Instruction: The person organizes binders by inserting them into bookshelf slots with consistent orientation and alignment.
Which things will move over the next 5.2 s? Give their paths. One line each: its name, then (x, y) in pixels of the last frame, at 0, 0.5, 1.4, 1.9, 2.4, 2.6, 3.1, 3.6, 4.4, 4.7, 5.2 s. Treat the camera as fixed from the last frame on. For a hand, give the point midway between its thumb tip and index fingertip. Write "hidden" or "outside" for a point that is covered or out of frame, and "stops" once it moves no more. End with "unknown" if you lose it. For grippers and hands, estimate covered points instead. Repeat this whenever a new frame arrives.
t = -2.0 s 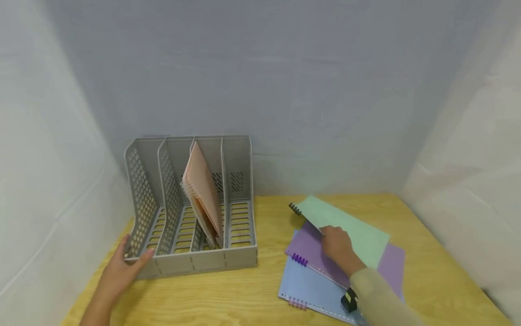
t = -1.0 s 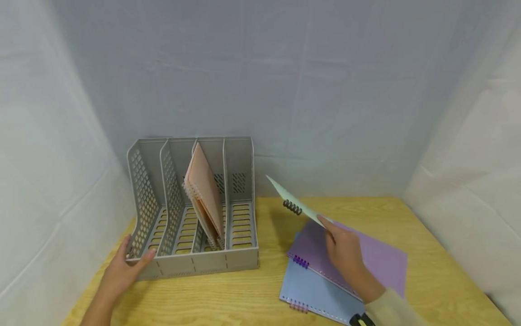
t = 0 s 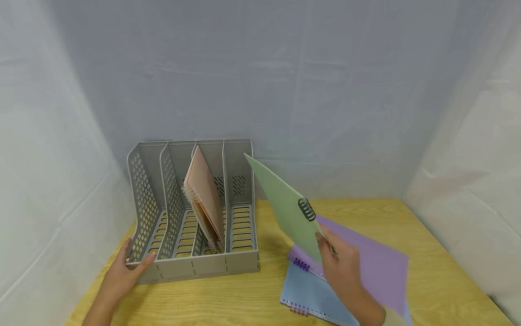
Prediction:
green ring binder: (289, 206) (291, 199) (263, 175) (254, 170) (247, 168) (247, 169) (243, 175) (239, 182) (246, 186) stops
right hand: (308, 226) (308, 225) (270, 197) (252, 193) (244, 187) (241, 187) (235, 194) (233, 203) (236, 204) stops

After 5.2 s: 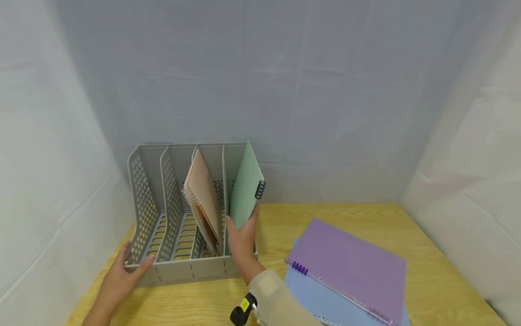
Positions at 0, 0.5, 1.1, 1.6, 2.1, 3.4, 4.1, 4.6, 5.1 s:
purple ring binder: (349, 268) (349, 268) (349, 268) (349, 268) (349, 268) (348, 266) (349, 263) (352, 259) (355, 244)
right hand: (239, 206) (246, 213) (265, 243) (292, 266) (316, 276) (320, 275) (321, 270) (325, 259) (334, 240)

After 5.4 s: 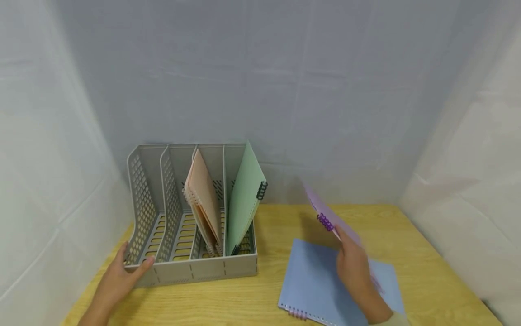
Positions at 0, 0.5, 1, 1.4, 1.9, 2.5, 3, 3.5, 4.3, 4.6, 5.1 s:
purple ring binder: (340, 227) (330, 219) (331, 224) (331, 223) (324, 216) (307, 204) (287, 189) (265, 181) (250, 177) (246, 175) (245, 172)
right hand: (331, 232) (337, 233) (347, 235) (353, 231) (345, 232) (320, 228) (292, 212) (268, 192) (250, 183) (244, 182) (243, 180)

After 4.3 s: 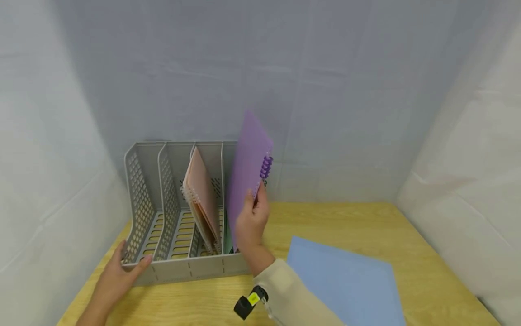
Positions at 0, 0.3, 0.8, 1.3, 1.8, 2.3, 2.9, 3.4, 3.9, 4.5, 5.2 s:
purple ring binder: (248, 176) (244, 173) (244, 171) (239, 169) (237, 177) (236, 184) (239, 187) (243, 189) stops
right hand: (248, 181) (243, 180) (241, 178) (236, 182) (232, 188) (231, 199) (230, 201) (234, 213) (241, 234) (263, 267) (283, 300)

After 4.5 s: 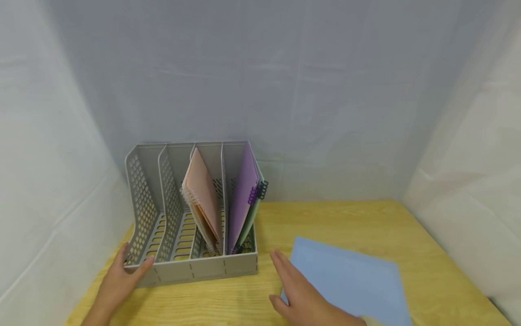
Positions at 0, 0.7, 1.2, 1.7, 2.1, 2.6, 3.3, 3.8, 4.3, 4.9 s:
light blue ring binder: (346, 285) (346, 285) (346, 285) (344, 279) (342, 271) (342, 269) (336, 252) (318, 231) (317, 220) (313, 222)
right hand: (264, 269) (285, 302) (307, 302) (310, 298) (309, 285) (309, 278) (305, 246) (310, 236) (324, 227) (329, 233)

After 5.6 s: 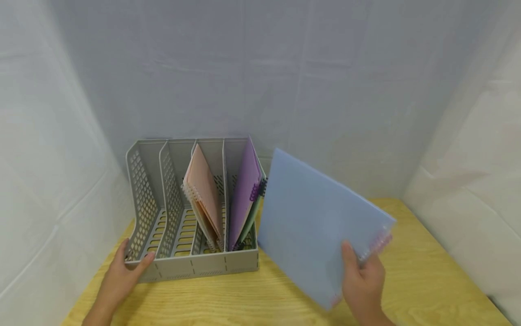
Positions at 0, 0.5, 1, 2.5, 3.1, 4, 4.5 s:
light blue ring binder: (320, 227) (315, 229) (301, 221) (258, 187) (246, 172) (243, 165) hidden
right hand: (337, 240) (340, 244) (320, 245) (260, 196) (242, 177) (237, 173) unknown

